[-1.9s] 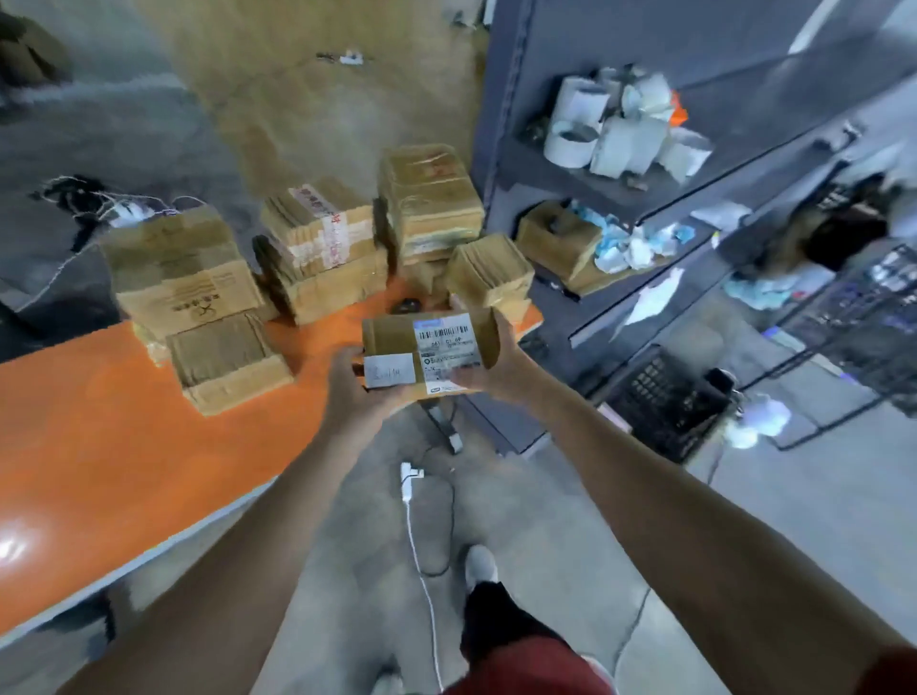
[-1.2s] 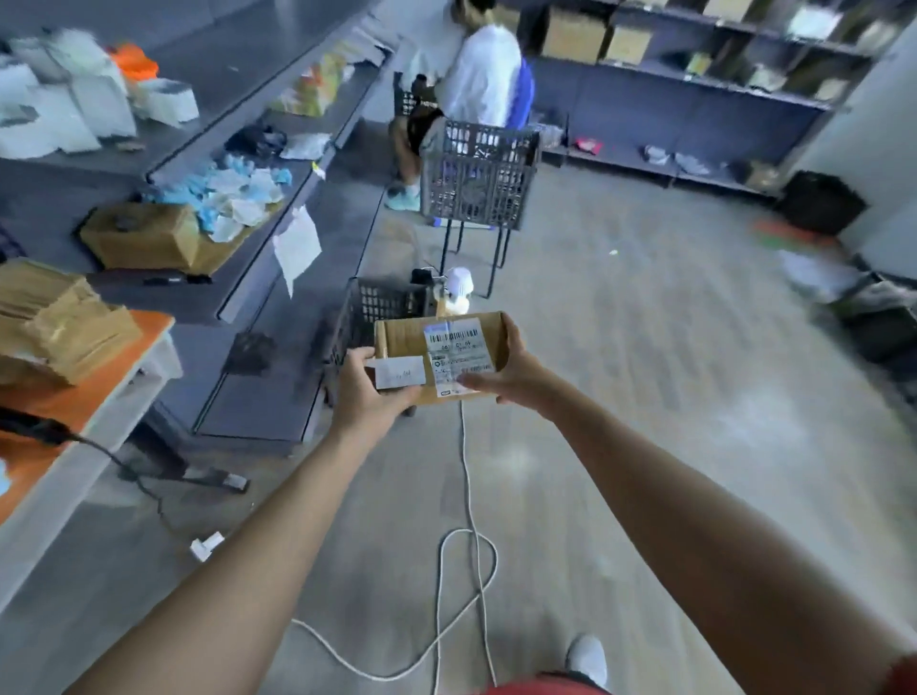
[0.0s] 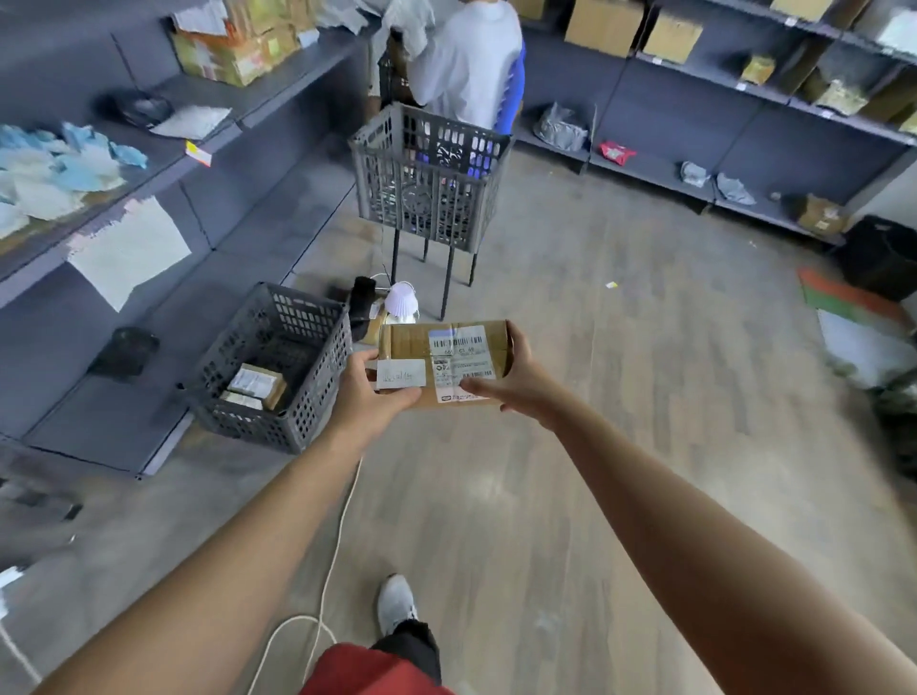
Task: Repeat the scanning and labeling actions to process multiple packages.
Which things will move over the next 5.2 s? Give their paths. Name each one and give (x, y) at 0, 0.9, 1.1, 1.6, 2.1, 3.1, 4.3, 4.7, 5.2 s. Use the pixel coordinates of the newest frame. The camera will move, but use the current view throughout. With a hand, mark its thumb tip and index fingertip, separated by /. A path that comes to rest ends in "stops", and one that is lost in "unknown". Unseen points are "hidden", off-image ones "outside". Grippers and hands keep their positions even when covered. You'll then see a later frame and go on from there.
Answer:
oblong cardboard package with blue-marked label: (444, 363) (278, 218) (273, 251) (279, 333) (271, 350) stops
left hand: (417, 391)/(380, 355) (283, 214)/(247, 225) (277, 254)/(254, 264) (286, 340)/(263, 351) (281, 358)/(258, 362) (256, 287)/(210, 277) (269, 337)/(179, 336) outside outside
right hand: (464, 386)/(504, 323) (301, 219)/(294, 196) (292, 248)/(283, 235) (291, 335)/(281, 308) (287, 349)/(275, 331) (256, 269)/(242, 251) (263, 300)/(197, 262) outside outside

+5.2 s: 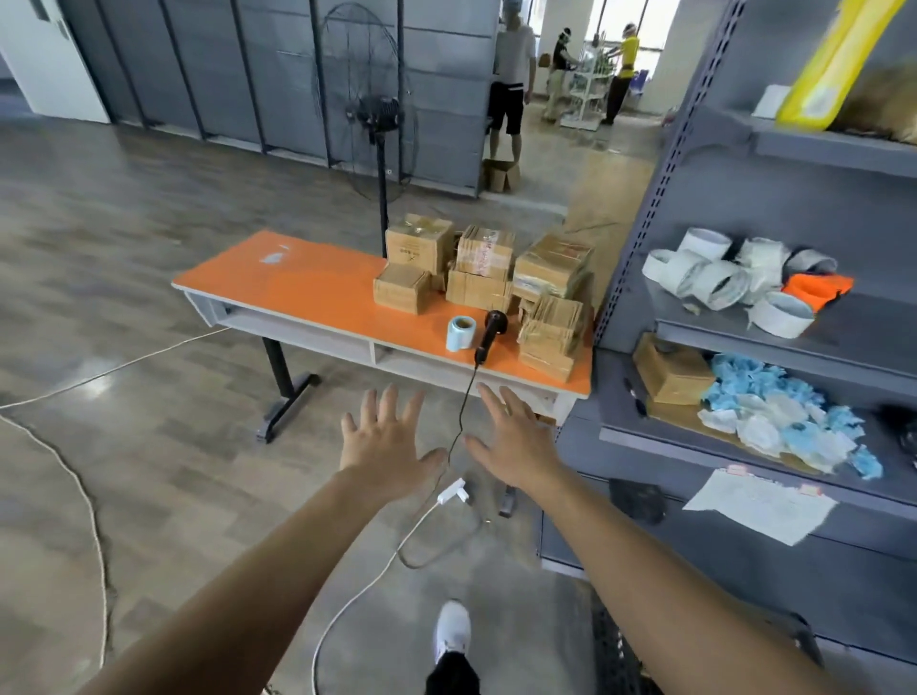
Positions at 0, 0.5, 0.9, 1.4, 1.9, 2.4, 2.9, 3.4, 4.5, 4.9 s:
small cardboard package with red-marked label: (401, 287) (401, 287) (401, 287) (404, 283) (407, 290) (411, 289) (409, 280) (407, 302) (430, 303) (426, 296)
black barcode scanner: (490, 334) (490, 334) (490, 334) (490, 334) (490, 334) (490, 334) (490, 334) (490, 334) (493, 329) (487, 295)
left hand: (447, 443)/(418, 381) (433, 318)/(415, 281) (406, 287)/(390, 262) (392, 276)/(385, 275) (399, 259)/(391, 272) (394, 273)/(389, 271) (389, 280)/(383, 274) (391, 312)/(384, 303) (431, 319)/(420, 294) (425, 309)/(419, 282)
right hand: (464, 435)/(481, 381) (453, 313)/(466, 286) (429, 286)/(441, 266) (401, 276)/(426, 271) (418, 269)/(433, 282) (421, 278)/(439, 282) (410, 285)/(436, 277) (403, 299)/(424, 295) (486, 330)/(499, 334) (478, 293)/(484, 297)

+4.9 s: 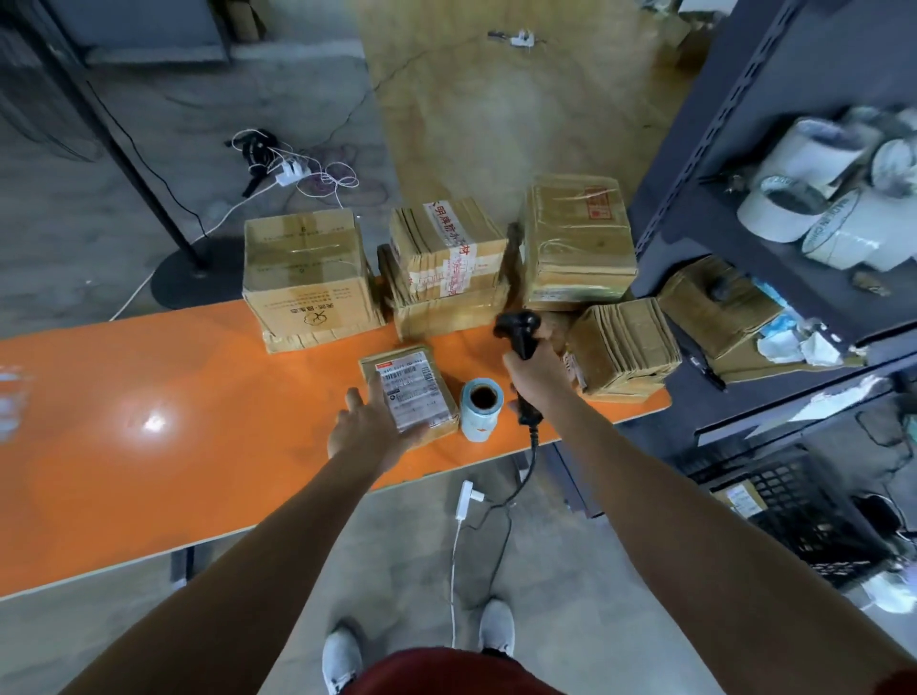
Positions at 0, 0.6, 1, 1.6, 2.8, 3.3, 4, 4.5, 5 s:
black barcode scanner: (521, 355) (393, 375) (402, 375) (526, 370) (515, 437) stops
light blue label roll: (481, 408) (481, 408) (481, 408) (481, 408) (479, 401) (456, 359) (424, 362) (428, 365) (441, 360)
left hand: (430, 426)/(375, 369) (395, 444)/(348, 373) (405, 442)/(358, 371) (467, 423)/(422, 362) (445, 429)/(414, 404) (452, 345)/(444, 359) (421, 387)/(421, 371) (418, 380)/(419, 361) (426, 361)/(417, 343)
right hand: (506, 359)/(514, 358) (410, 367)/(423, 387) (431, 365)/(443, 387) (520, 391)/(526, 391) (484, 397)/(483, 380) (465, 366)/(478, 332) (455, 348)/(452, 326) (455, 348)/(456, 342) (447, 378)/(463, 343)

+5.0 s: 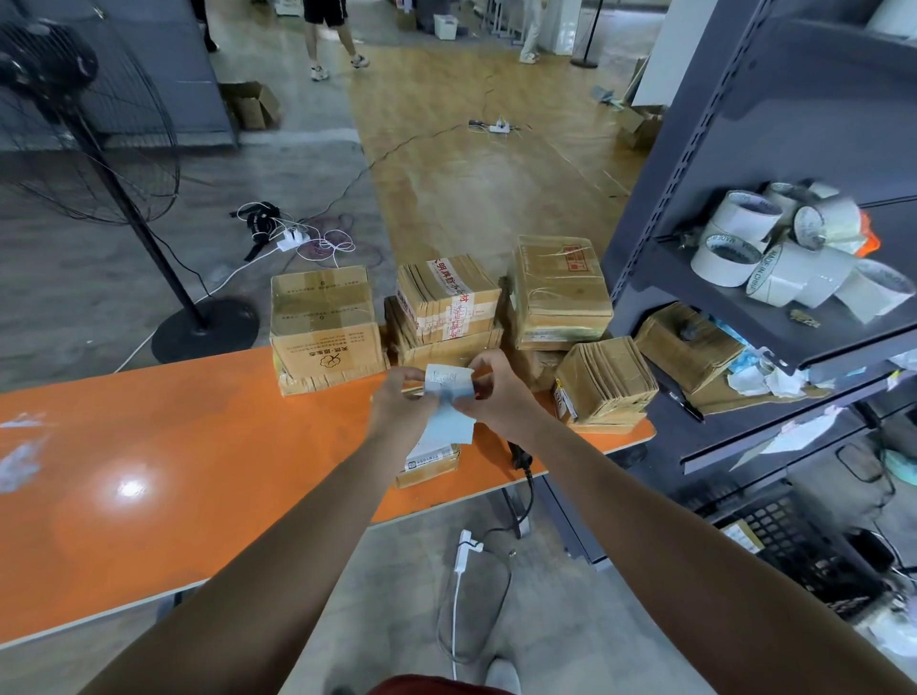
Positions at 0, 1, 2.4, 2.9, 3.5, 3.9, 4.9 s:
small cardboard package with red-marked label: (427, 456) (427, 456) (427, 456) (414, 430) (429, 393) (531, 400) outside
light blue label roll: (450, 387) (469, 428) (472, 432) (472, 432) (472, 432) hidden hidden
small white sticker label: (449, 381) (426, 434) (400, 453) (403, 453) (428, 412) (521, 422) outside
left hand: (435, 390)/(427, 375) (402, 453)/(415, 453) (372, 462)/(375, 469) (376, 452)/(367, 444) (426, 446)/(406, 396) (511, 471)/(500, 406) outside
right hand: (454, 404)/(467, 374) (466, 444)/(462, 412) (417, 431)/(425, 440) (416, 430)/(438, 411) (433, 431)/(458, 390) (524, 445)/(570, 388) outside

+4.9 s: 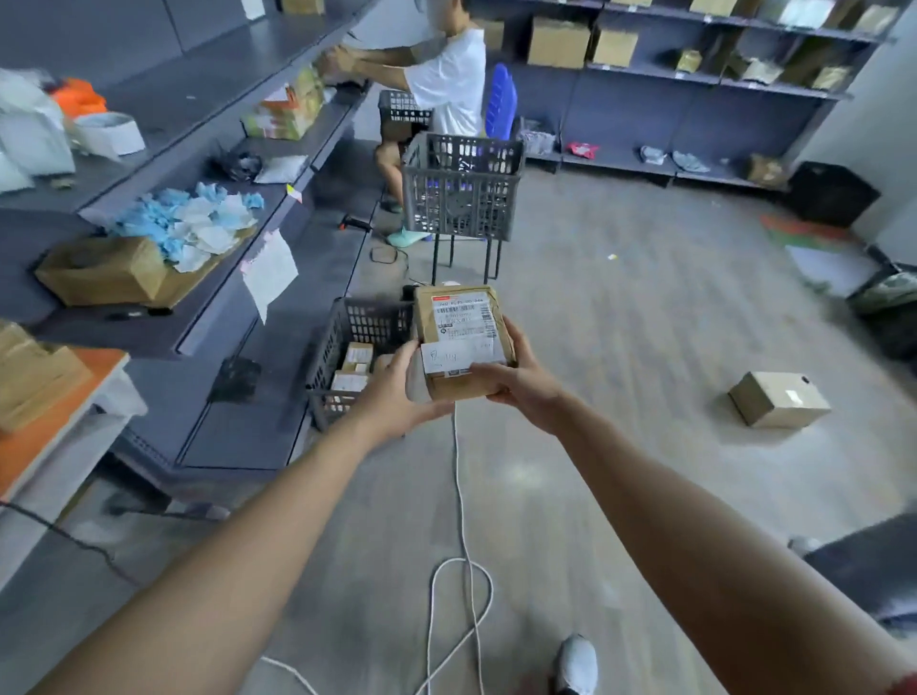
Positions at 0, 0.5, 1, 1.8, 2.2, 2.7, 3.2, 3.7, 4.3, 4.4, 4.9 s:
small cardboard package with red-marked label: (464, 341) (600, 293) (505, 229) (392, 248) (375, 312) (376, 374) (384, 400) (384, 394) (378, 399) stops
small white sticker label: (450, 355) (595, 302) (503, 235) (399, 245) (381, 309) (378, 372) (394, 395) hidden hidden hidden hidden
left hand: (461, 407)/(423, 339) (595, 337)/(550, 289) (493, 263)/(449, 246) (405, 253)/(367, 261) (392, 303)/(359, 319) (388, 360)/(353, 370) (395, 381)/(360, 387) (397, 381)/(364, 386) (407, 255)/(365, 263) (412, 239)/(369, 248) (402, 246)/(349, 257)
right hand: (468, 374)/(491, 322) (616, 311)/(621, 279) (520, 234)/(515, 214) (411, 239)/(392, 236) (386, 301)/(369, 296) (381, 364)/(371, 363) (385, 393)/(373, 392) (377, 381)/(369, 382) (389, 254)/(368, 248) (394, 238)/(368, 231) (385, 246)/(340, 229)

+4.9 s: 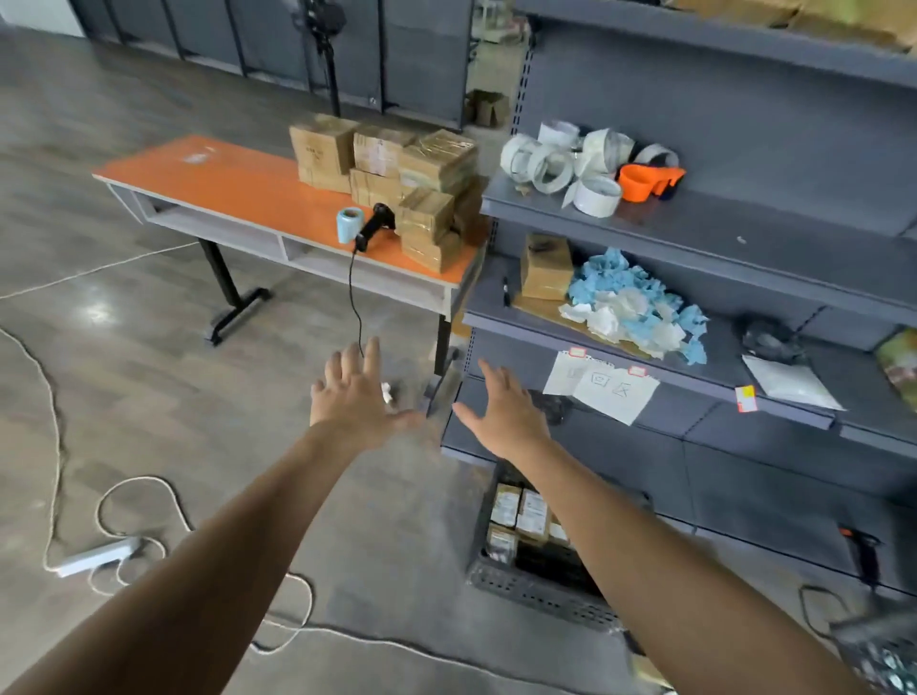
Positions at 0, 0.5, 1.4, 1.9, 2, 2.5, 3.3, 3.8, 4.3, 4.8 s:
small ribbed cardboard package: (426, 214) (426, 214) (426, 214) (426, 200) (422, 193) (374, 170) (304, 161) (306, 185) (313, 194) (315, 192)
left hand: (427, 409)/(371, 330) (304, 308)/(253, 238) (400, 217)/(389, 182) (406, 202)/(413, 193) (403, 190)/(410, 185) (365, 154)/(369, 161) (285, 155)/(292, 142) (287, 180)/(294, 170) (308, 197)/(317, 170) (329, 207)/(336, 176)
right hand: (453, 402)/(481, 357) (333, 290)/(364, 251) (419, 212)/(442, 200) (422, 201)/(446, 197) (423, 190)/(444, 190) (391, 135)/(399, 150) (307, 143)/(328, 139) (305, 180)/(322, 185) (323, 195)/(341, 204) (364, 220)/(387, 217)

